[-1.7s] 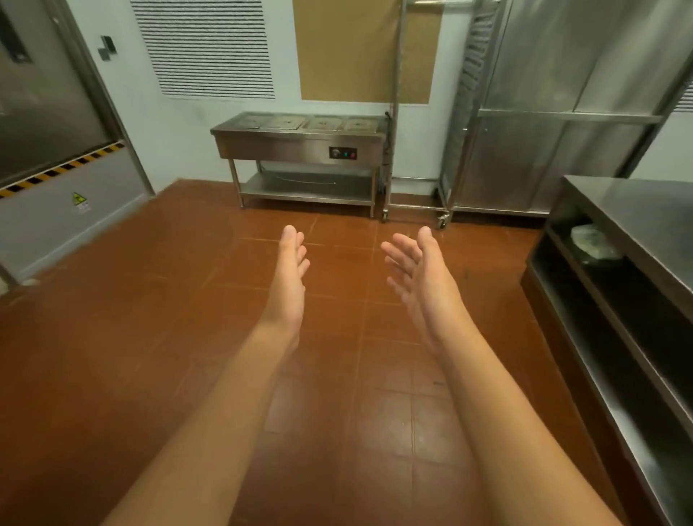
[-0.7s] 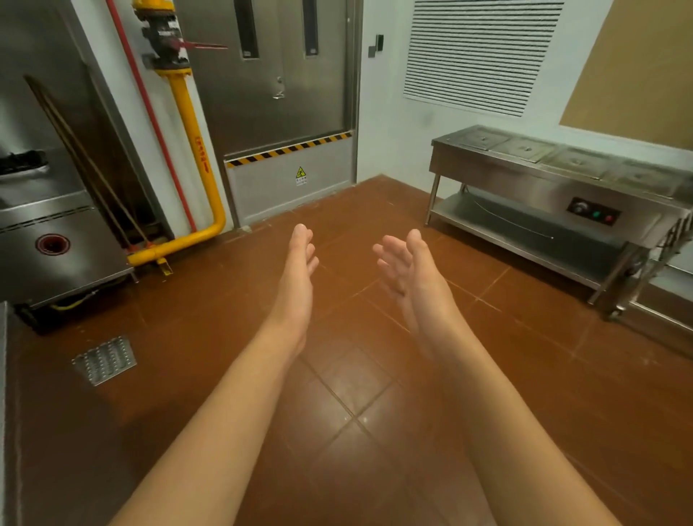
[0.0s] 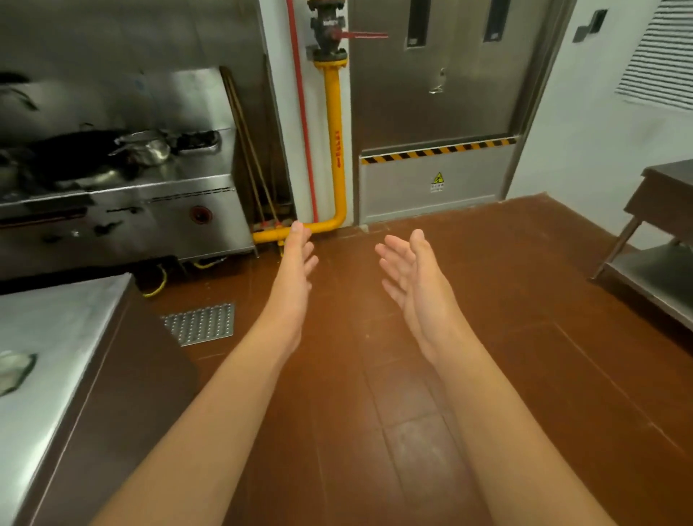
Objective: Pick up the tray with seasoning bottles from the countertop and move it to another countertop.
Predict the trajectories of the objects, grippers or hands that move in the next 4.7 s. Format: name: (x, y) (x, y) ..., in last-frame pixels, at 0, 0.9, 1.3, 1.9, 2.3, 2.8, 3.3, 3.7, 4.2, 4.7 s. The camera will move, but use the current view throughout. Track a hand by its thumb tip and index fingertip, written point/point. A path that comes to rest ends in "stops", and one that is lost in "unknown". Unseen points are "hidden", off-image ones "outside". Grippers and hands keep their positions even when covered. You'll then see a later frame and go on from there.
left hand: (295, 221)/(307, 221) (255, 134)/(261, 140) (203, 120)/(206, 130) (126, 111)/(128, 119) (80, 115)/(80, 126) outside outside outside outside outside
right hand: (413, 232)/(386, 234) (315, 127)/(306, 137) (256, 110)/(245, 121) (172, 99)/(164, 110) (127, 104)/(118, 116) (32, 117)/(22, 128) outside outside outside outside

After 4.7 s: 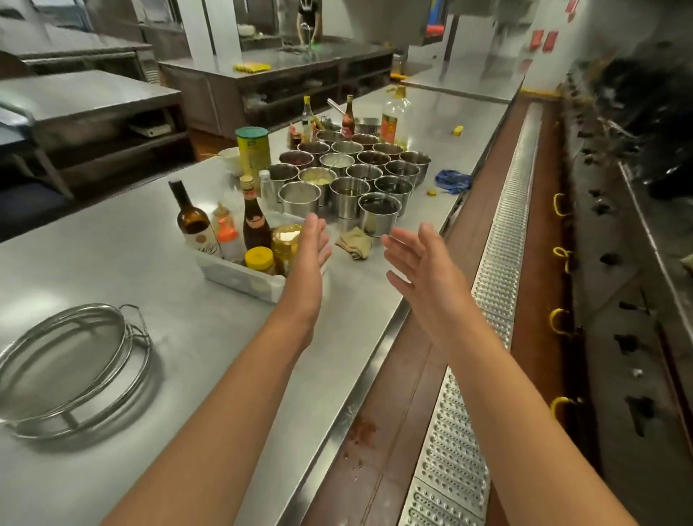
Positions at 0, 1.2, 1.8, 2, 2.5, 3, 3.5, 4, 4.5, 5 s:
clear plastic tray of seasoning bottles: (262, 260) (262, 260) (262, 260) (262, 260) (262, 260) (262, 260) (262, 260) (262, 260) (273, 255) (284, 285)
left hand: (310, 215)/(322, 216) outside outside/(25, 249) (70, 249)/(93, 243) (116, 210)/(132, 214) (96, 211)/(115, 219) (192, 212)/(197, 227) (227, 254)/(215, 260) (235, 265)/(232, 268) (245, 297)/(243, 299)
right hand: (418, 223)/(386, 228) (166, 255)/(128, 279) (232, 183)/(192, 202) (264, 178)/(226, 196) (266, 168)/(238, 186) (226, 178)/(207, 195) (273, 194)/(262, 203) (319, 243)/(322, 248) (320, 251)/(318, 256) (335, 275)/(333, 280)

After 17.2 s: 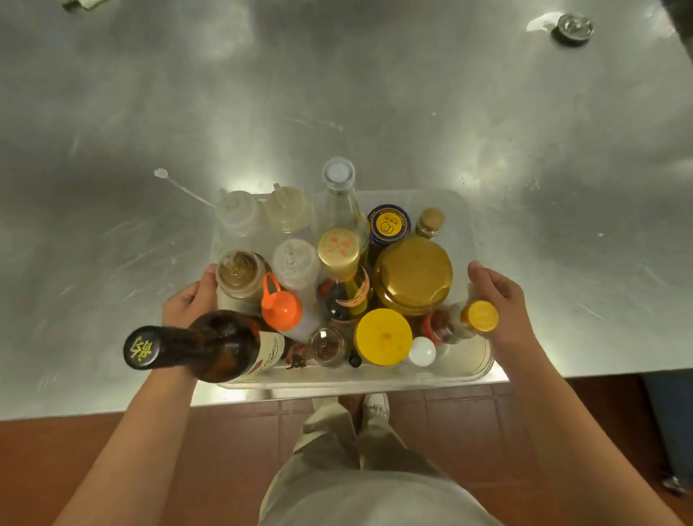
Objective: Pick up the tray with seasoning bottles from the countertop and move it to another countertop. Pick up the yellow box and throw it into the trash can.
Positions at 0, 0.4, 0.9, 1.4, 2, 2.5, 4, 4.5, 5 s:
clear plastic tray of seasoning bottles: (349, 292) (349, 283) (347, 278) (345, 277) (342, 283) (342, 283) hidden hidden hidden
left hand: (210, 259)/(230, 293) (213, 258)/(226, 291) (211, 254)/(229, 285) (196, 323)/(208, 318) (52, 368)/(154, 326) outside/(1, 463) unknown
right hand: (469, 264)/(481, 295) (470, 252)/(481, 289) (468, 250)/(479, 287) (490, 275)/(471, 290) (576, 342)/(518, 305) unknown

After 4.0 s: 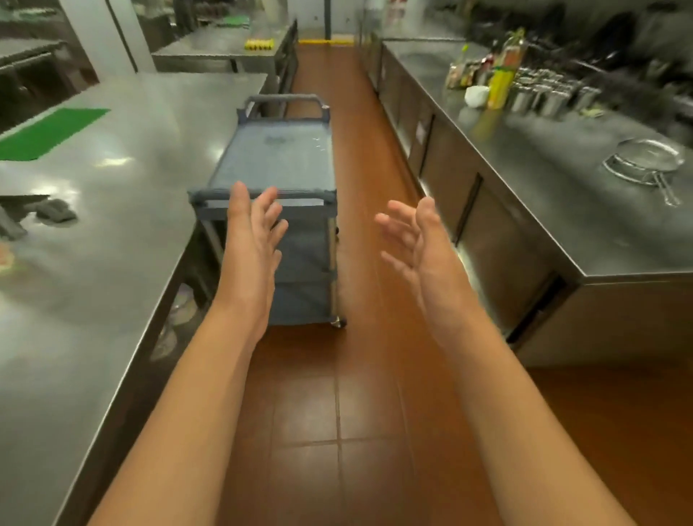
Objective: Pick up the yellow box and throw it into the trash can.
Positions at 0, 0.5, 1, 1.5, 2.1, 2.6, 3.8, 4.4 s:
left hand: (237, 186)/(274, 184) (454, 132)/(461, 141) (500, 105)/(512, 123) (581, 119)/(600, 136) (535, 98)/(543, 113) (449, 62)/(454, 71) (407, 24)/(409, 28) (414, 13)/(416, 17)
right hand: (424, 202)/(387, 201) (608, 168)/(547, 173) (636, 144)/(594, 148) outside/(670, 164) (626, 122)/(597, 130) (506, 70)/(490, 80) (440, 24)/(430, 34) (442, 15)/(433, 23)

